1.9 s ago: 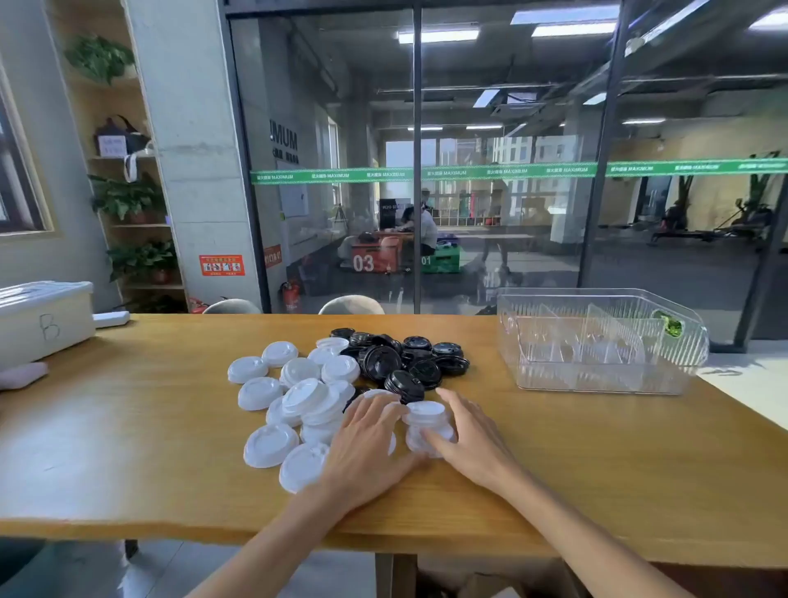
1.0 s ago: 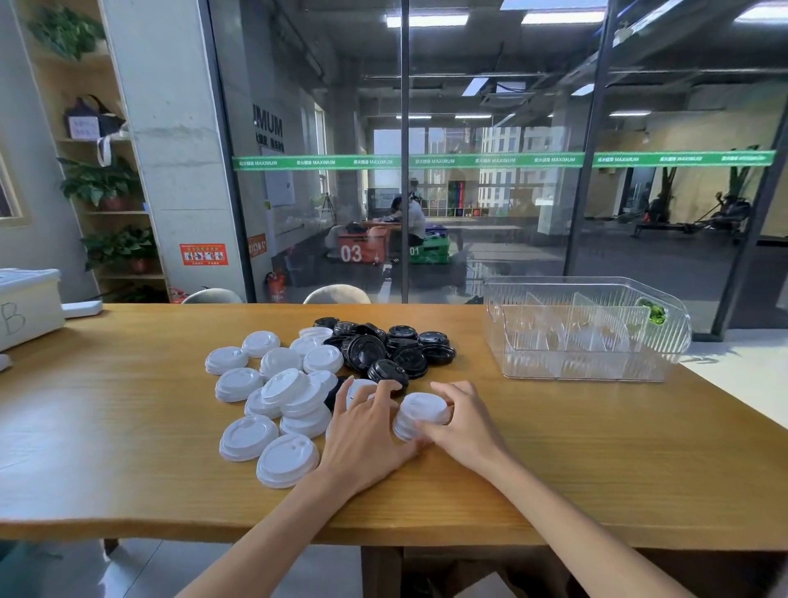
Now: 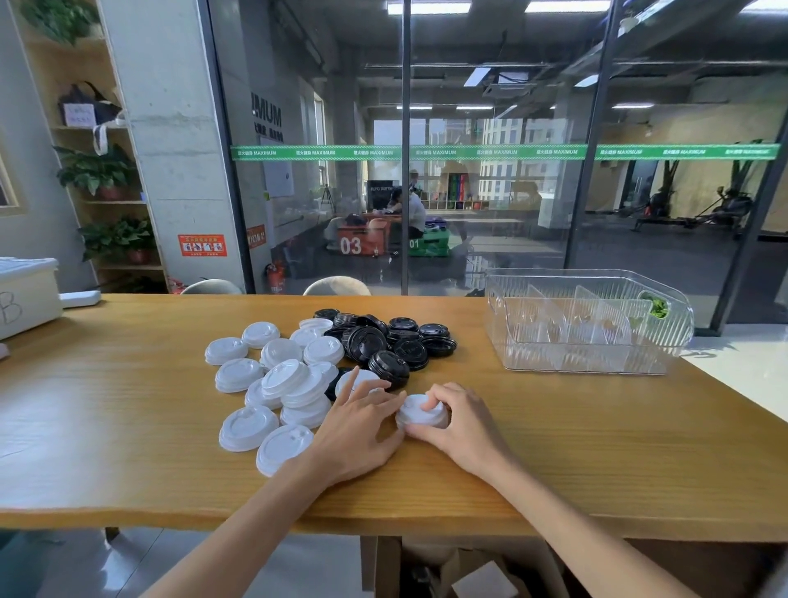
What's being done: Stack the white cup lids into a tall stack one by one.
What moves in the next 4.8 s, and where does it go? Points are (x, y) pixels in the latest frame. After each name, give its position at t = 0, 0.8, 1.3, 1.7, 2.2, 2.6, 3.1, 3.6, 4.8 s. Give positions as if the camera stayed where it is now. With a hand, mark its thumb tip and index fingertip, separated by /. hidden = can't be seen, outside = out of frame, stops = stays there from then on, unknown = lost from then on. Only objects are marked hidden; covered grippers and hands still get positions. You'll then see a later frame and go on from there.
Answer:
white cup lid: (357, 382) (357, 382) (357, 382) (357, 382) (357, 382) (362, 384) (394, 379) (416, 400) (442, 392)
left hand: (402, 425)/(407, 386) (421, 415)/(408, 390) (410, 406)/(411, 388) (412, 406)/(410, 388) (402, 398)/(399, 370) (378, 396)/(356, 361) (403, 392)/(391, 355) (416, 422)/(418, 370) (423, 429)/(404, 372)
right hand: (405, 428)/(431, 417) (418, 420)/(428, 409) (420, 431)/(431, 412) (426, 417)/(429, 416) (425, 422)/(429, 408) (423, 421)/(430, 402) (423, 414)/(435, 390) (422, 411)/(427, 367) (427, 394)/(461, 392)

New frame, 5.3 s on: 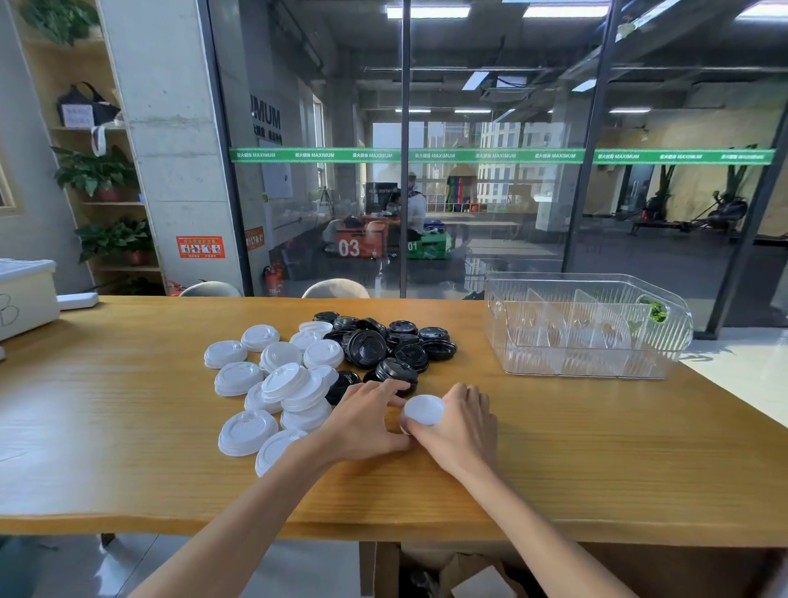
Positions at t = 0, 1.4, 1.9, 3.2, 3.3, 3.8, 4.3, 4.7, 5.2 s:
white cup lid: hidden hidden hidden (364, 413) (370, 406) (414, 397) (429, 392) (430, 399) (427, 407)
left hand: (409, 434)/(407, 379) (407, 391)/(409, 401) (409, 433)/(407, 393) (375, 433)/(369, 386) (378, 426)/(375, 378) (407, 416)/(423, 367) (433, 428)/(417, 371) (421, 416)/(419, 377) (418, 425)/(420, 392)
right hand: (399, 417)/(445, 404) (397, 419)/(443, 406) (402, 417)/(445, 413) (399, 427)/(433, 409) (400, 425)/(432, 407) (430, 392)/(433, 374) (448, 395)/(457, 390) (444, 400)/(453, 389) (440, 409)/(446, 411)

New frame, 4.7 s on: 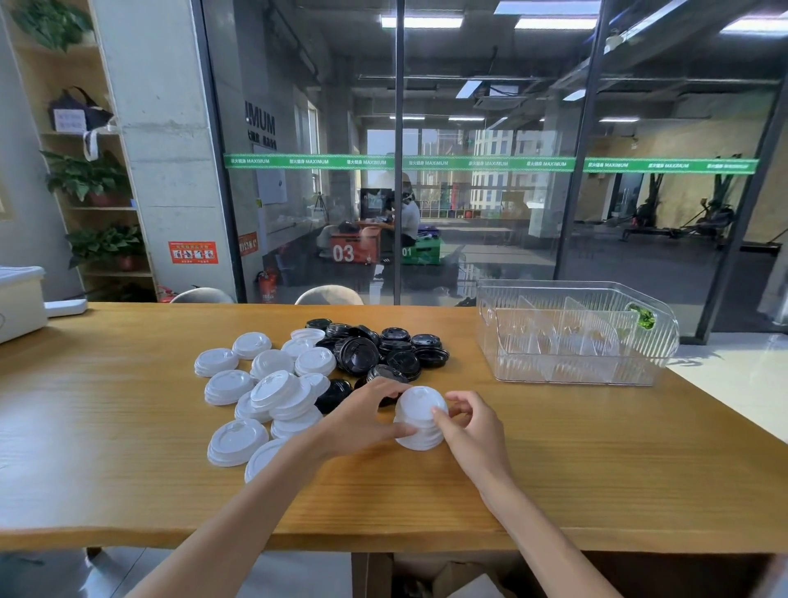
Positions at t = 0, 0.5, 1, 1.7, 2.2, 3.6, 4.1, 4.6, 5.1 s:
white cup lid: (421, 407) (418, 415) (418, 419) (417, 420) (415, 419) (414, 423) (414, 423) hidden hidden
white cup lid: (275, 388) (275, 388) (275, 388) (275, 388) (275, 388) (298, 377) (384, 400) (413, 407) (413, 414)
left hand: (412, 424)/(411, 385) (409, 434)/(411, 400) (413, 445)/(409, 388) (403, 414)/(406, 393) (403, 413)/(407, 398) (320, 374)/(299, 350) (404, 418)/(382, 376) (442, 419)/(405, 384) (434, 424)/(405, 390)
right hand: (435, 409)/(444, 397) (431, 417)/(437, 419) (429, 414)/(442, 423) (431, 417)/(444, 425) (432, 410)/(438, 412) (401, 418)/(430, 394) (421, 400)/(434, 393) (450, 393)/(437, 412) (429, 411)/(426, 406)

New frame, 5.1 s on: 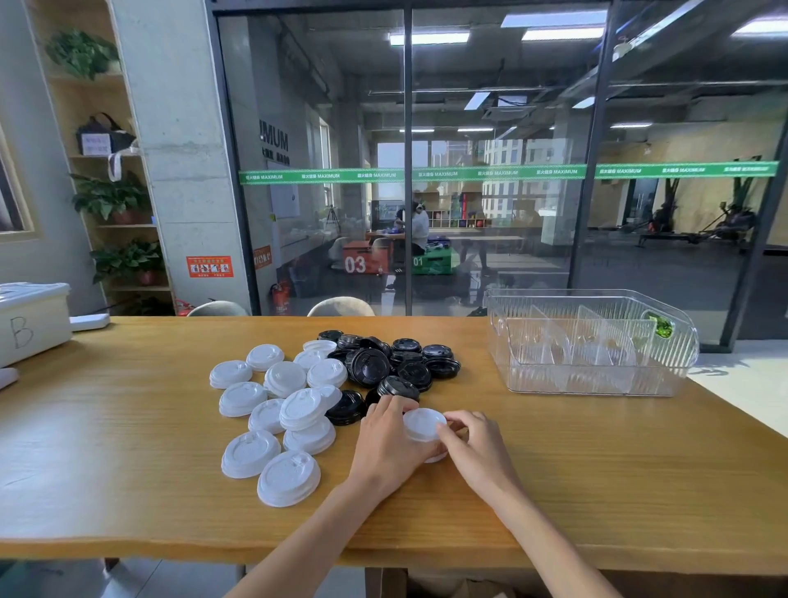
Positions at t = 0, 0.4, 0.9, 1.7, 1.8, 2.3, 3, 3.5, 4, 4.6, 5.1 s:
white cup lid: (303, 408) (303, 408) (303, 408) (303, 408) (303, 407) (303, 401) (395, 417) (425, 424) stops
left hand: (445, 436)/(416, 402) (410, 416)/(410, 404) (411, 422)/(411, 405) (369, 386)/(362, 371) (342, 393)/(319, 365) (326, 409)/(295, 394) (415, 429)/(390, 393) (450, 435)/(419, 398) (432, 434)/(415, 411) (412, 420)/(407, 418) (413, 416)/(410, 408)

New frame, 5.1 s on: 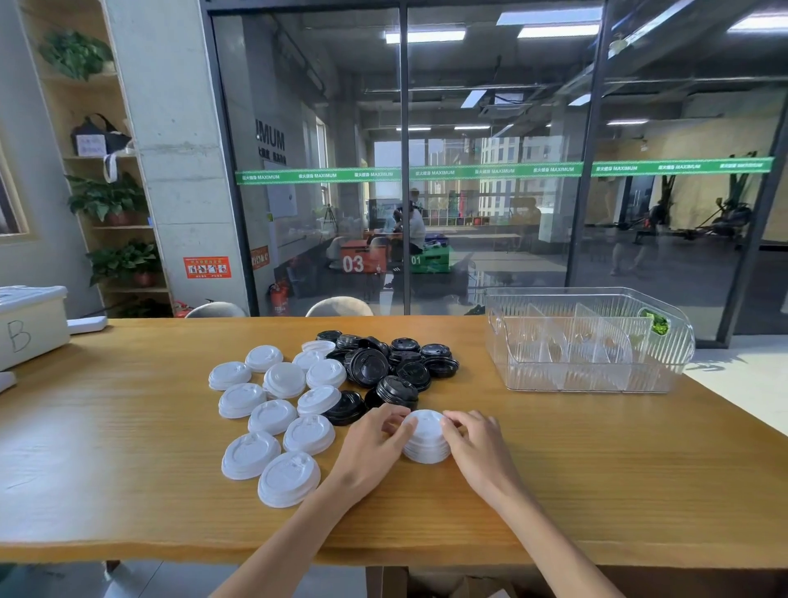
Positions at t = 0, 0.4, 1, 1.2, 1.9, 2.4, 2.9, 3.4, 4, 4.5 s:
white cup lid: (308, 435) (308, 435) (308, 434) (311, 434) (414, 412) (429, 425) stops
left hand: (412, 416)/(409, 407) (376, 399)/(363, 384) (324, 438)/(291, 441) (330, 443)/(290, 435) (434, 421)/(399, 394) (455, 433)/(415, 409) (440, 427)/(420, 411) (428, 424)/(418, 414) (424, 420)/(416, 408) (410, 414)/(411, 408)
right hand: (446, 418)/(444, 411) (437, 421)/(444, 407) (408, 451)/(443, 386) (418, 454)/(451, 390) (456, 432)/(469, 394) (452, 421)/(448, 408) (449, 423)/(448, 417) (448, 424)/(449, 422) (448, 424)/(447, 422) (444, 425)/(443, 420)

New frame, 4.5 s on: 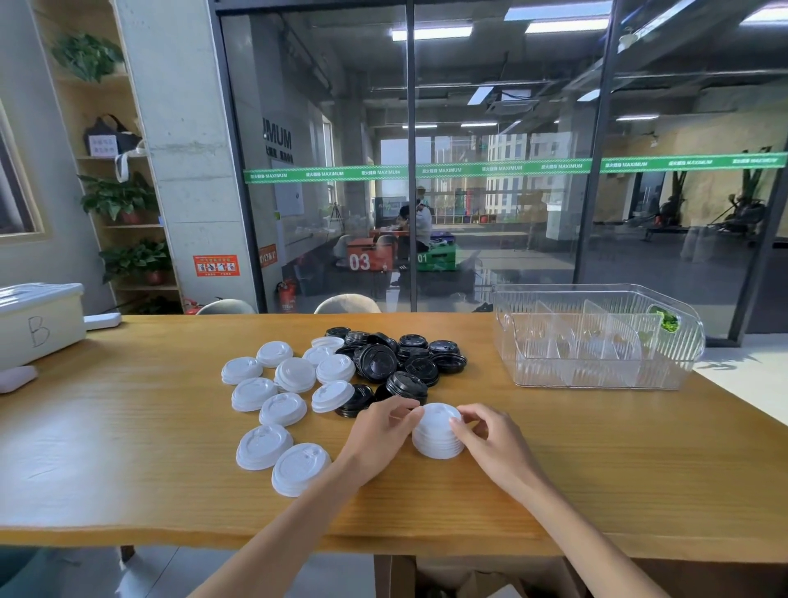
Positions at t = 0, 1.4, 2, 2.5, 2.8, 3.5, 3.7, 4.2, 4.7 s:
white cup lid: hidden (304, 466) (348, 435) (398, 416) (418, 408) (443, 414) stops
left hand: (418, 408)/(419, 403) (346, 456)/(323, 435) (383, 416)/(352, 421) (397, 371)/(415, 392) (409, 374)/(428, 382) (453, 431)/(431, 390) (434, 411)/(432, 397) (424, 412)/(423, 394) (428, 413)/(427, 400)
right hand: (452, 419)/(451, 414) (444, 421)/(458, 402) (442, 425)/(453, 409) (442, 429)/(455, 404) (433, 447)/(449, 391) (440, 434)/(460, 401) (442, 438)/(457, 402) (443, 429)/(454, 398) (446, 431)/(454, 399)

